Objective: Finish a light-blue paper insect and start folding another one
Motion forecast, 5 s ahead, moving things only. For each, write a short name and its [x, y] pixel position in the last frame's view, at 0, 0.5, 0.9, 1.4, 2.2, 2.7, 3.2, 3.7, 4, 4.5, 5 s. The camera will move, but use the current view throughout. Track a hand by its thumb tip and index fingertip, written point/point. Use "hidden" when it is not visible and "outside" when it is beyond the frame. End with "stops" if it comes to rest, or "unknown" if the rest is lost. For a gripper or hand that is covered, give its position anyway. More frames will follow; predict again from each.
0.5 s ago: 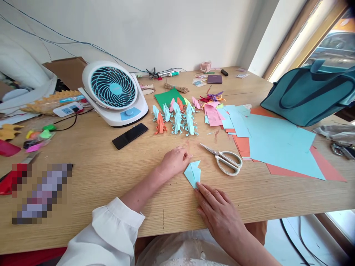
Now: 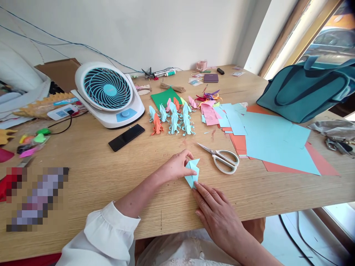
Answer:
folded light-blue origami paper: [192, 172] [197, 164] [186, 148] [185, 147] [186, 147] [184, 147] [188, 149] [192, 144] [191, 144] [193, 142] [194, 145]
left hand: [196, 173]/[193, 161] [202, 163]/[199, 148] [192, 145]/[188, 136] [190, 143]/[185, 134] [191, 144]/[187, 135] [190, 142]/[184, 133] [194, 145]/[188, 136] [198, 147]/[193, 149] [197, 146]/[192, 149] [199, 147]/[193, 151] [197, 148]/[195, 153]
right hand: [198, 208]/[192, 192] [195, 173]/[193, 180] [182, 160]/[182, 168] [186, 160]/[182, 170] [186, 159]/[188, 173] [187, 161]/[194, 176] [187, 158]/[188, 169] [187, 156]/[187, 162] [188, 154]/[188, 163] [189, 154]/[186, 160] [204, 140]/[201, 138]

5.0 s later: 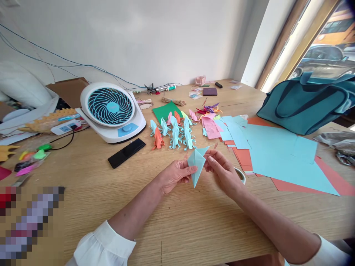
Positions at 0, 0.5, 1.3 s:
folded light-blue origami paper: [197, 163] [202, 176] [198, 168]
left hand: [200, 168]/[198, 172] [201, 180]/[200, 190] [196, 173]/[193, 174]
right hand: [207, 158]/[204, 155] [202, 177]/[195, 164] [197, 172]/[197, 163]

